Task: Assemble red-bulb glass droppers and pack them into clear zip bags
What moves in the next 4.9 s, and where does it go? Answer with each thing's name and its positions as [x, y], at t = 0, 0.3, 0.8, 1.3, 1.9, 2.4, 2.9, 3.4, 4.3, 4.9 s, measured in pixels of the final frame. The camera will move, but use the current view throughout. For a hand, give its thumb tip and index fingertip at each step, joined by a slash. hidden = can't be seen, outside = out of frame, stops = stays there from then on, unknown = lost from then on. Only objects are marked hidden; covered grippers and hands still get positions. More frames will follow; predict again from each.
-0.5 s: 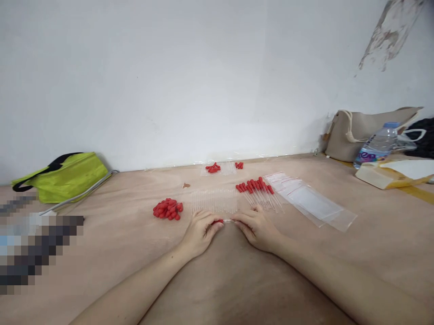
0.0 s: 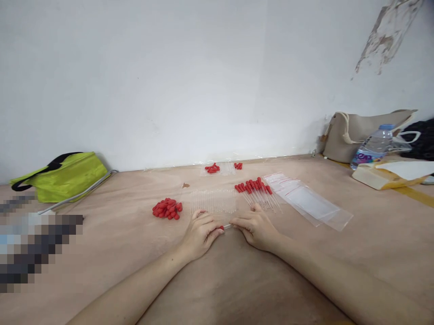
red rubber bulb: hidden hidden hidden hidden hidden hidden hidden [167, 201] [216, 234] [216, 221]
clear glass dropper tube: hidden hidden hidden hidden hidden hidden hidden hidden [232, 199] [236, 215]
left hand: [222, 229]/[224, 230] [222, 231]/[223, 232] [222, 229]/[226, 229] [221, 226]/[222, 217] [220, 229]/[223, 226] [220, 230]/[224, 228] [213, 218]/[211, 221] [177, 200]/[165, 205] [218, 235]/[214, 229] [217, 223]/[221, 222]
right hand: [240, 223]/[230, 226] [241, 227]/[233, 230] [235, 226]/[229, 228] [237, 223]/[237, 225] [249, 192]/[252, 198] [246, 194]/[251, 200] [241, 201]/[244, 206] [241, 198]/[243, 204] [235, 194]/[237, 193] [242, 219]/[234, 216]

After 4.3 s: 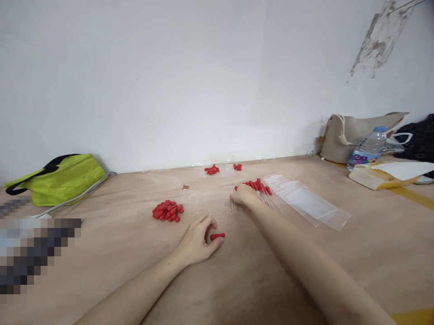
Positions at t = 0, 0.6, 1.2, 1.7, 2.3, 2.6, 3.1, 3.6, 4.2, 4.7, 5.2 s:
red rubber bulb: [217, 236] [217, 223] [219, 226] [220, 232] [217, 236] [219, 227] [243, 189] hidden hidden hidden hidden
clear glass dropper tube: [233, 200] [237, 217] [232, 225] [232, 229] [230, 234] [234, 227] hidden hidden hidden hidden hidden
clear glass dropper tube: hidden hidden hidden hidden hidden hidden hidden hidden [237, 198] [247, 209] [250, 210]
left hand: [219, 237]/[216, 231] [219, 225]/[222, 224] [221, 227]/[225, 230] [223, 233]/[224, 237] [223, 237]/[226, 237] [220, 231]/[223, 220] [217, 231]/[219, 222] [217, 231]/[220, 228] [187, 204]/[184, 207] [185, 204]/[177, 211] [212, 219]/[208, 220]
right hand: [235, 196]/[237, 194] [243, 220]/[235, 218] [239, 226]/[233, 225] [239, 226]/[232, 229] [233, 231]/[231, 237] [236, 227]/[237, 230] [244, 191]/[245, 192] [236, 196]/[240, 196] [241, 199]/[243, 201] [248, 211]/[252, 213] [251, 211]/[252, 213]

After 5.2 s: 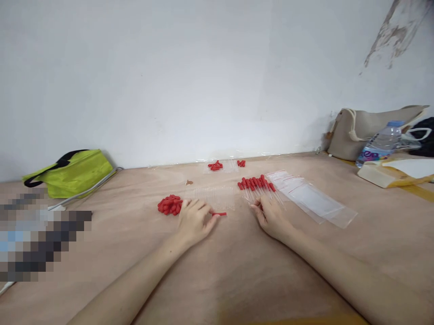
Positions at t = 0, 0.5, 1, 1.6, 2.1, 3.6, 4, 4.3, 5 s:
red rubber bulb: [220, 214] [222, 222] [220, 217] [223, 224] [221, 228] [244, 183] [243, 182] hidden hidden
clear glass dropper tube: [253, 206] [239, 215] [236, 219] [235, 223] [234, 226] [247, 195] [244, 195] hidden hidden
left hand: [215, 213]/[211, 214] [225, 223]/[226, 222] [223, 219]/[224, 218] [226, 225]/[229, 226] [228, 229]/[230, 228] [223, 224]/[227, 218] [223, 225]/[225, 224] [223, 224]/[226, 225] [197, 200]/[196, 202]
right hand: [254, 207]/[255, 209] [245, 217]/[239, 217] [243, 221]/[236, 220] [243, 222]/[235, 223] [245, 226]/[235, 227] [251, 185]/[253, 191] [248, 187]/[250, 192] [254, 189]/[255, 193] [252, 187]/[254, 190]

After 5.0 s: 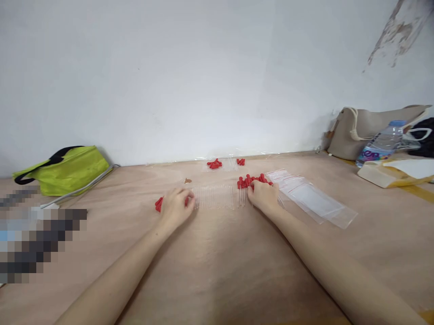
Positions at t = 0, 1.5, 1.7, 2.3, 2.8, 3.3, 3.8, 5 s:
red rubber bulb: [188, 200] [217, 220] [218, 215] [223, 220] [220, 224] [221, 229] [230, 197] hidden
clear glass dropper tube: hidden [247, 205] [239, 213] [235, 218] [233, 221] [233, 225] [243, 206] hidden
left hand: [195, 199]/[194, 201] [221, 222]/[223, 220] [221, 219]/[224, 219] [224, 222]/[228, 222] [226, 226]/[226, 229] [227, 230]/[228, 231] [218, 222]/[219, 208] [189, 198]/[184, 200]
right hand: [251, 187]/[253, 189] [252, 208]/[244, 205] [246, 215]/[237, 214] [243, 220]/[233, 218] [248, 223]/[237, 223] [245, 226]/[236, 227] [245, 208]/[246, 213] [232, 192]/[236, 193]

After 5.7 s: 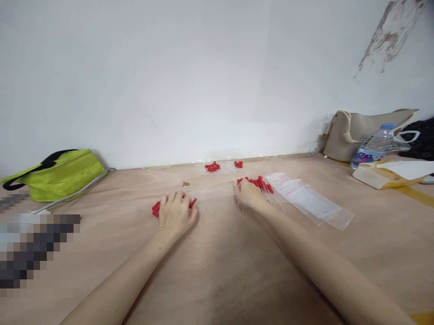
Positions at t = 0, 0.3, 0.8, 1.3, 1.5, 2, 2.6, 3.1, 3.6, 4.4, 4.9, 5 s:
red rubber bulb: [193, 203] [219, 229] [219, 223] [224, 228] [224, 228] [223, 231] [238, 197] [259, 186] hidden hidden hidden hidden
clear glass dropper tube: [236, 193] [247, 207] [235, 224] [236, 226] [235, 225] [235, 229] [249, 207] hidden hidden hidden hidden hidden
left hand: [194, 206]/[191, 208] [219, 232]/[222, 231] [222, 225]/[225, 226] [226, 230]/[230, 232] [225, 229]/[229, 231] [228, 233]/[230, 234] [222, 228]/[225, 216] [222, 229]/[225, 226] [211, 213]/[209, 217] [165, 205]/[154, 210] stops
right hand: [238, 187]/[240, 191] [251, 211]/[245, 211] [245, 225]/[238, 225] [244, 225]/[235, 228] [245, 224]/[237, 227] [242, 229]/[236, 232] [252, 208]/[250, 210] [257, 189]/[256, 191] [245, 196]/[245, 200] [227, 196]/[230, 199] stops

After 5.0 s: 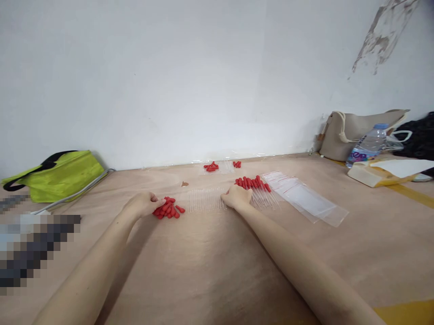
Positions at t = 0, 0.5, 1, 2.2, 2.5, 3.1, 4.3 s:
red rubber bulb: [161, 200] [215, 222] [216, 223] [220, 223] [221, 227] [218, 229] [233, 185]
clear glass dropper tube: [223, 200] [232, 193] [235, 209] [232, 221] [232, 223] [231, 227] hidden
left hand: [166, 201]/[156, 209] [215, 220]/[206, 226] [219, 224]/[220, 226] [222, 224]/[225, 228] [223, 228]/[225, 231] [224, 229]/[226, 230] [218, 227]/[219, 220]
right hand: [225, 195]/[228, 197] [232, 185]/[234, 192] [242, 214]/[235, 212] [239, 220]/[231, 221] [241, 222]/[233, 223] [240, 226]/[234, 229] [235, 193]/[236, 190]

